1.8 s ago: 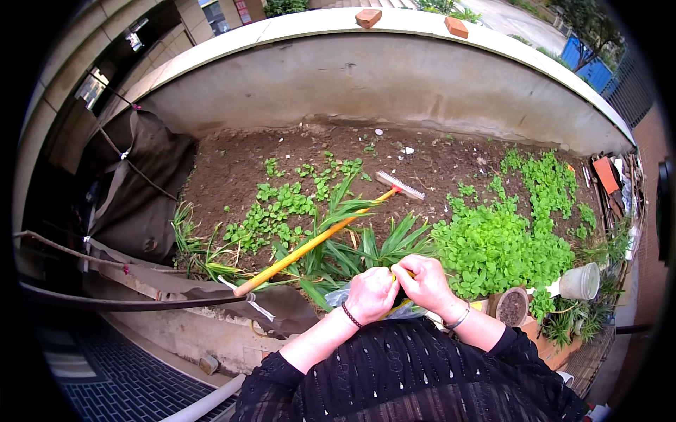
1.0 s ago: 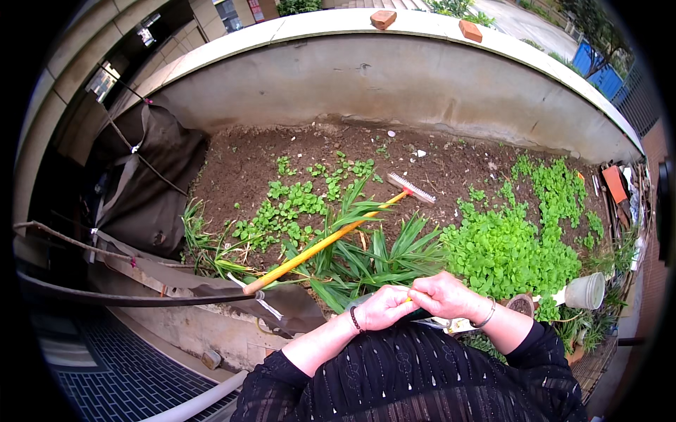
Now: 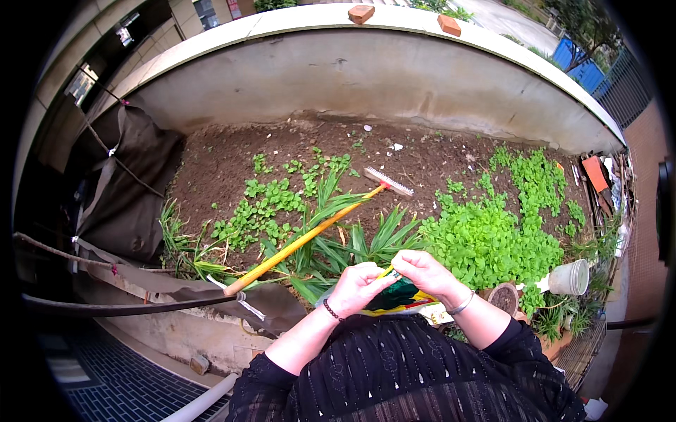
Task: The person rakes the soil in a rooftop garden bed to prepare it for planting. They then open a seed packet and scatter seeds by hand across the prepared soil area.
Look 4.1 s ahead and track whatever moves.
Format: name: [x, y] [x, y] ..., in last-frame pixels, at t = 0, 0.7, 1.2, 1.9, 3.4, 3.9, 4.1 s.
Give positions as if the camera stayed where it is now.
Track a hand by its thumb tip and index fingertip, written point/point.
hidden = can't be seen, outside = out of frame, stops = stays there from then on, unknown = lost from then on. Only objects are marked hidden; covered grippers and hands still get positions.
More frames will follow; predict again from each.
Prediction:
green and yellow seed packet: [397, 294] [400, 284] [414, 246] [398, 264] [384, 258] [376, 275] [382, 288]
clear plastic bag: [331, 300] [336, 281] [378, 268] [379, 279] [371, 299] [373, 310] [366, 317]
left hand: [391, 279]/[389, 280] [398, 281]/[396, 280] [391, 281]/[393, 273] [363, 282]/[361, 277] [356, 265]/[375, 258] [355, 267]/[369, 267] [366, 283]/[380, 279]
right hand: [393, 263]/[397, 275] [396, 267]/[403, 278] [423, 218]/[429, 228] [407, 267]/[406, 257] [399, 266]/[404, 264] [399, 288]/[401, 283] [405, 298]/[408, 296]

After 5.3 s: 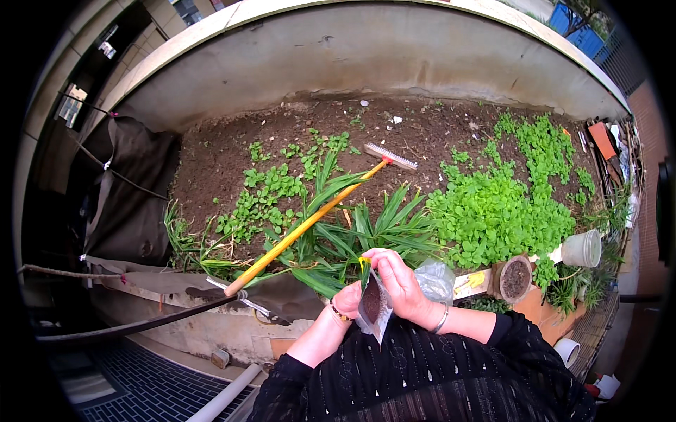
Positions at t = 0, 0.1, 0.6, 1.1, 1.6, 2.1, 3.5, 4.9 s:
green and yellow seed packet: [373, 299] [379, 299] [380, 278] [383, 273] [315, 248] [315, 255] [361, 265] [288, 270]
clear plastic bag: [433, 282] [434, 282] [417, 292] [407, 300] [364, 277] [346, 283] [371, 286] [324, 257]
left hand: [376, 284]/[379, 286] [372, 283]/[385, 279] [359, 284]/[382, 281] [362, 264]/[377, 260] [295, 247]/[314, 239] [301, 250]/[319, 253] [346, 255]/[362, 255] [270, 266]/[284, 259]
right hand: [383, 263]/[375, 265] [383, 263]/[374, 263] [412, 280]/[411, 264] [416, 275]/[417, 271] [342, 241]/[343, 236] [336, 253]/[337, 251] [369, 271]/[368, 270] [195, 171]/[194, 175]

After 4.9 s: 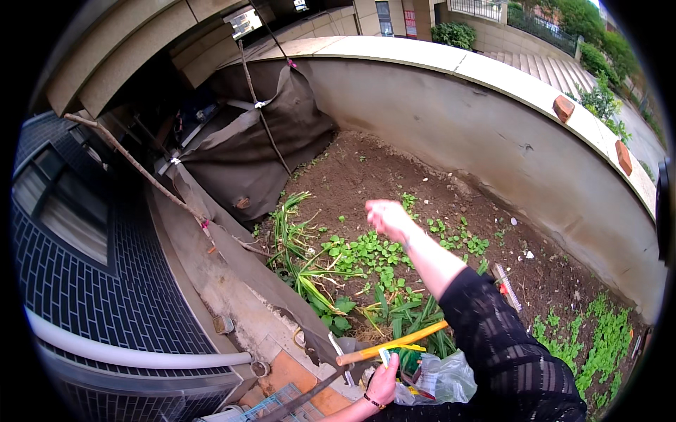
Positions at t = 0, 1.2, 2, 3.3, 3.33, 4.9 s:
green and yellow seed packet: [407, 369] [409, 358] [406, 346] [402, 335] [403, 335] [431, 338]
clear plastic bag: [447, 380] [448, 355] [443, 353] [440, 345] [438, 346] [445, 380]
left hand: [394, 357]/[408, 355] [394, 349]/[400, 349] [389, 336]/[400, 342] [381, 326]/[400, 326] [381, 327]/[399, 326] [405, 331]/[425, 330]
right hand: [380, 212]/[375, 214] [420, 196]/[416, 196] [388, 156]/[384, 156] [380, 225]/[379, 226] [367, 212]/[364, 211] [461, 345]/[459, 340]

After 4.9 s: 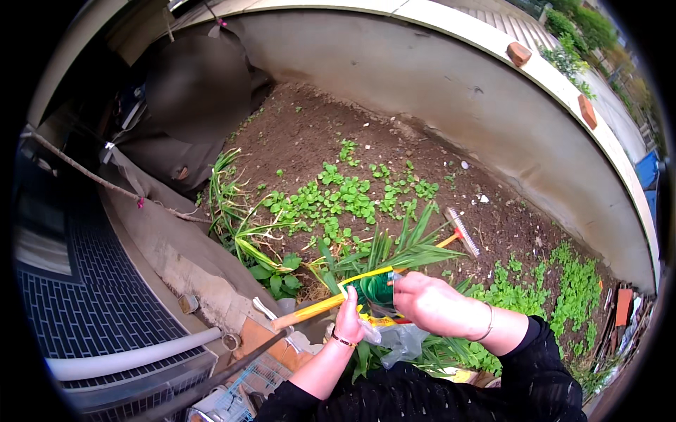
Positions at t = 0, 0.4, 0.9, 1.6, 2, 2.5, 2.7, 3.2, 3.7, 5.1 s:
green and yellow seed packet: [374, 296] [418, 350] [412, 353] [405, 351] [408, 349] [399, 341] [385, 333] [364, 321] [366, 321] [368, 325]
clear plastic bag: [399, 342] [404, 374] [406, 377] [423, 375] [414, 375] [421, 367] [416, 352] [395, 323] [404, 322] [408, 331]
left hand: [347, 288]/[371, 285] [400, 331]/[416, 334] [404, 337]/[421, 341] [400, 334]/[415, 339] [400, 331]/[414, 334] [393, 328]/[408, 334] [378, 318]/[395, 321] [355, 303]/[374, 310] [356, 302]/[368, 311] [359, 308]/[370, 312]
right hand: [406, 308]/[402, 301] [444, 369]/[450, 367] [428, 373]/[429, 370] [413, 367]/[415, 361] [417, 369]/[413, 365] [419, 361]/[412, 358] [432, 323]/[423, 323] [362, 89]/[360, 93] [382, 206]/[380, 207] [388, 156]/[386, 161]

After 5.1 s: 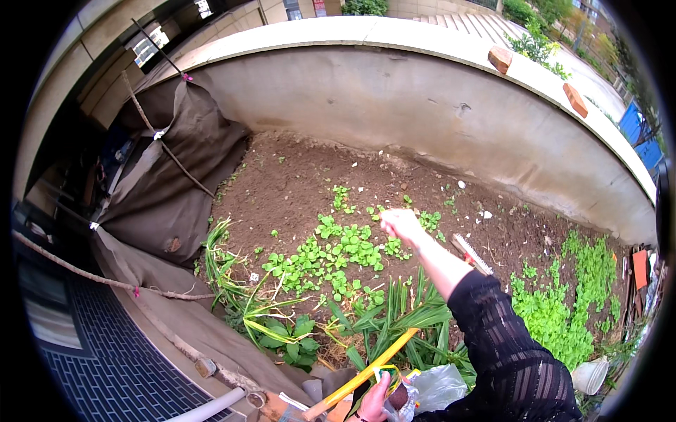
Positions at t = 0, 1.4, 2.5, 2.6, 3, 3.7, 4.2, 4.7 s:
green and yellow seed packet: [396, 391] [392, 401] [412, 404] [412, 405] [418, 404] [445, 390] [460, 394] [457, 391]
clear plastic bag: [437, 387] [436, 396] [457, 400] [455, 404] [459, 410] [479, 401] [466, 413] [460, 413]
left hand: [383, 378]/[395, 378] [386, 389]/[395, 384] [403, 385]/[423, 391] [404, 386]/[423, 392] [410, 387]/[424, 388] [437, 379]/[446, 374] [442, 380]/[452, 376] [443, 379]/[455, 380]
right hand: [382, 216]/[381, 221] [484, 195]/[481, 194] [508, 263]/[505, 264] [491, 289]/[489, 291] [545, 216]/[544, 211] [544, 249]/[547, 237] [491, 405]/[489, 403] [470, 407]/[472, 404]

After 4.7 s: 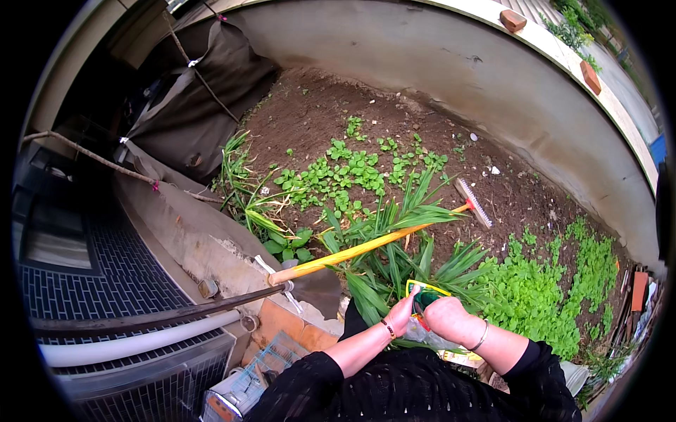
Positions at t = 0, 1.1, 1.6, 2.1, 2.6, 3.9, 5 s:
green and yellow seed packet: [427, 303] [393, 301] [387, 304] [389, 309] [392, 311] [412, 315] [409, 319]
clear plastic bag: [428, 335] [425, 316] [418, 312] [419, 317] [424, 320] [444, 323] [442, 325]
left hand: [416, 288]/[429, 296] [393, 282]/[405, 292] [384, 283]/[398, 296] [388, 288]/[401, 301] [392, 292]/[402, 301] [412, 294]/[425, 310] [410, 299]/[422, 315]
right hand: [436, 321]/[438, 319] [455, 214]/[451, 216] [471, 208]/[465, 207] [481, 204]/[475, 204] [492, 240]/[487, 241] [536, 232]/[532, 230] [514, 254]/[510, 254]

